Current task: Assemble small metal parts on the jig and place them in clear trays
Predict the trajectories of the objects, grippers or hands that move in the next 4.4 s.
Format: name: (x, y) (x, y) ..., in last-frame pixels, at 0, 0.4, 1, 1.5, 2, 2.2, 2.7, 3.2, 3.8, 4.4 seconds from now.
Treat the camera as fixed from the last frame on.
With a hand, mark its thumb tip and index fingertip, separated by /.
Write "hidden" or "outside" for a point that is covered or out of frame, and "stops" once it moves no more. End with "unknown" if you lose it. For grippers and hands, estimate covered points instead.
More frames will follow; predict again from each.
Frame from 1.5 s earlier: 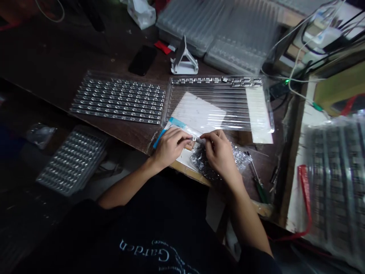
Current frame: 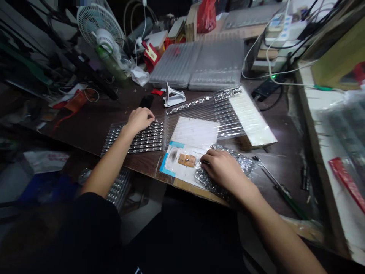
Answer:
small silver metal clasp: hidden (206, 98) (195, 126) (184, 160) (178, 156) (177, 158) (190, 160) (190, 160) (173, 159) (160, 120)
left hand: (153, 119)/(154, 120) (205, 101)/(207, 99) (194, 128)/(198, 125) (184, 161)/(184, 159) (178, 157)/(178, 156) (177, 161)/(177, 158) (190, 161)/(190, 159) (190, 160)/(190, 161) (176, 161)/(174, 151) (159, 119)/(160, 119)
right hand: (203, 163)/(202, 163) (203, 163)/(203, 165) (206, 155)/(196, 154) (200, 158)/(194, 158) (190, 158)/(188, 159) (187, 163)/(185, 163) (200, 162)/(200, 164) (203, 154)/(200, 155) (188, 164)/(184, 163) (202, 153)/(197, 151)

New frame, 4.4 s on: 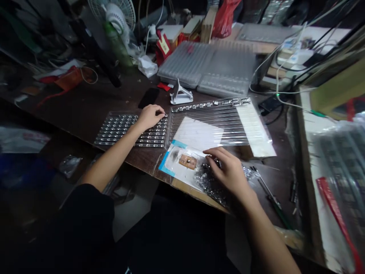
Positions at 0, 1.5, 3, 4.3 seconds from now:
small silver metal clasp: hidden (191, 150) (181, 156) (191, 160)
left hand: (164, 113)/(165, 114) (189, 149)/(191, 148) (180, 157)/(181, 155) (190, 159)/(191, 159)
right hand: (208, 156)/(203, 153) (209, 157)/(202, 157) (198, 165)/(194, 163) (203, 165)/(201, 167)

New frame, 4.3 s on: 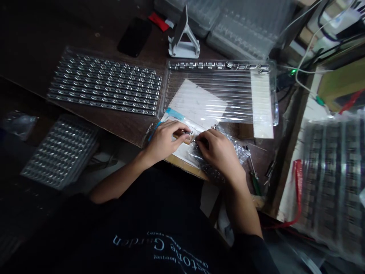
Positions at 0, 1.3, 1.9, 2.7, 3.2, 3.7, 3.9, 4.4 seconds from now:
small silver metal clasp: (189, 134) (167, 123) (160, 70) hidden hidden hidden hidden hidden
small silver metal clasp: hidden hidden hidden hidden (271, 64) (193, 115) (181, 131) (181, 136)
left hand: (188, 134)/(189, 133) (168, 127)/(169, 113) (159, 67)/(160, 68) (155, 62)/(155, 59) (270, 69)/(270, 64) (193, 114)/(198, 112) (181, 134)/(181, 130) (183, 136)/(184, 134)
right hand: (200, 141)/(197, 142) (186, 140)/(179, 134) (197, 139)/(194, 140) (202, 137)/(197, 138) (207, 134)/(200, 132) (208, 133)/(199, 132) (207, 134)/(198, 133) (198, 133)/(193, 133)

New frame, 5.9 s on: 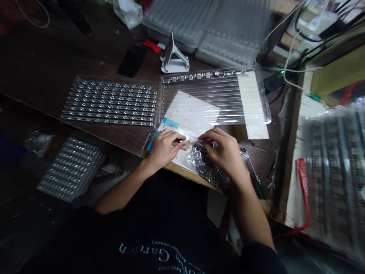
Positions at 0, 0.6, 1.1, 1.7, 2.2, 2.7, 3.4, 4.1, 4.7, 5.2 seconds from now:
small silver metal clasp: (185, 142) (170, 141) (142, 94) (154, 84) (154, 86) hidden hidden hidden hidden hidden
small silver metal clasp: (167, 81) (167, 81) (167, 81) (167, 81) (167, 81) (173, 77) (167, 73) (178, 140) (179, 142) (172, 139)
left hand: (186, 142)/(185, 141) (171, 144)/(170, 136) (144, 95)/(146, 92) (151, 83)/(153, 83) (152, 85)/(153, 86) (174, 72)/(176, 71) (165, 75)/(166, 72) (178, 141)/(177, 138) (179, 144)/(180, 142) (173, 141)/(173, 138)
right hand: (206, 141)/(197, 139) (182, 142)/(176, 141) (182, 146)/(172, 144) (199, 141)/(193, 139) (198, 145)/(195, 143) (199, 146)/(196, 149) (200, 146)/(199, 141) (201, 144)/(200, 145) (194, 139)/(190, 139) (180, 144)/(178, 145)

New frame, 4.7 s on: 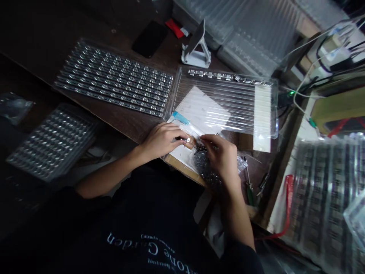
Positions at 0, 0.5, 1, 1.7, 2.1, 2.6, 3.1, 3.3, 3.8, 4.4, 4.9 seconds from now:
small silver metal clasp: (186, 139) (179, 134) (179, 133) (192, 141) (194, 137) (180, 136) (165, 70) (171, 69) hidden hidden hidden
small silver metal clasp: (192, 72) (192, 72) (192, 72) (192, 72) (192, 72) (192, 72) (192, 72) (192, 72) (192, 72) (193, 72) (184, 138)
left hand: (187, 141)/(188, 140) (181, 137)/(181, 134) (182, 134)/(182, 132) (195, 142)/(193, 141) (196, 139)/(193, 139) (181, 140)/(180, 130) (165, 72)/(167, 70) (170, 67)/(171, 67) (179, 64)/(180, 63) (194, 76)/(197, 71) (188, 139)/(188, 137)
right hand: (204, 140)/(198, 139) (188, 142)/(184, 141) (194, 143)/(190, 137) (216, 142)/(206, 140) (218, 139)/(210, 139) (190, 142)/(184, 138) (194, 143)/(188, 133) (207, 140)/(201, 136) (206, 145)/(201, 146) (212, 142)/(205, 140) (208, 138)/(202, 136)

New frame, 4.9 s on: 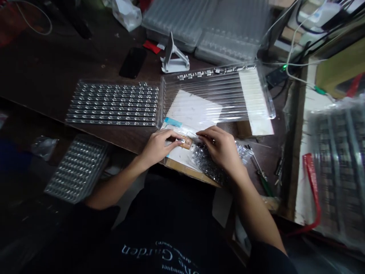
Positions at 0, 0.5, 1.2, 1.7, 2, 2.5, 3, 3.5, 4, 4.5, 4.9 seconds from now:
small silver metal clasp: (181, 141) (181, 141) (181, 137) (188, 140) (188, 140) (167, 135) (151, 81) hidden hidden hidden hidden
small silver metal clasp: (182, 78) (182, 78) (182, 78) (182, 78) (182, 78) (182, 78) (182, 78) (182, 78) (181, 77) (180, 139) (181, 141)
left hand: (182, 141)/(181, 139) (182, 142)/(181, 142) (183, 138)/(181, 137) (188, 141)/(187, 141) (189, 141)/(187, 141) (169, 139)/(167, 131) (151, 81)/(153, 79) (158, 77)/(160, 76) (180, 79)/(181, 77) (182, 140)/(181, 137) (182, 142)/(183, 140)
right hand: (200, 136)/(195, 135) (194, 137)/(188, 137) (196, 142)/(197, 139) (201, 143)/(197, 142) (206, 136)/(201, 135) (183, 144)/(179, 148) (194, 140)/(188, 139) (198, 143)/(196, 146) (204, 139)/(196, 139) (202, 141)/(191, 141) (196, 140)/(190, 140)

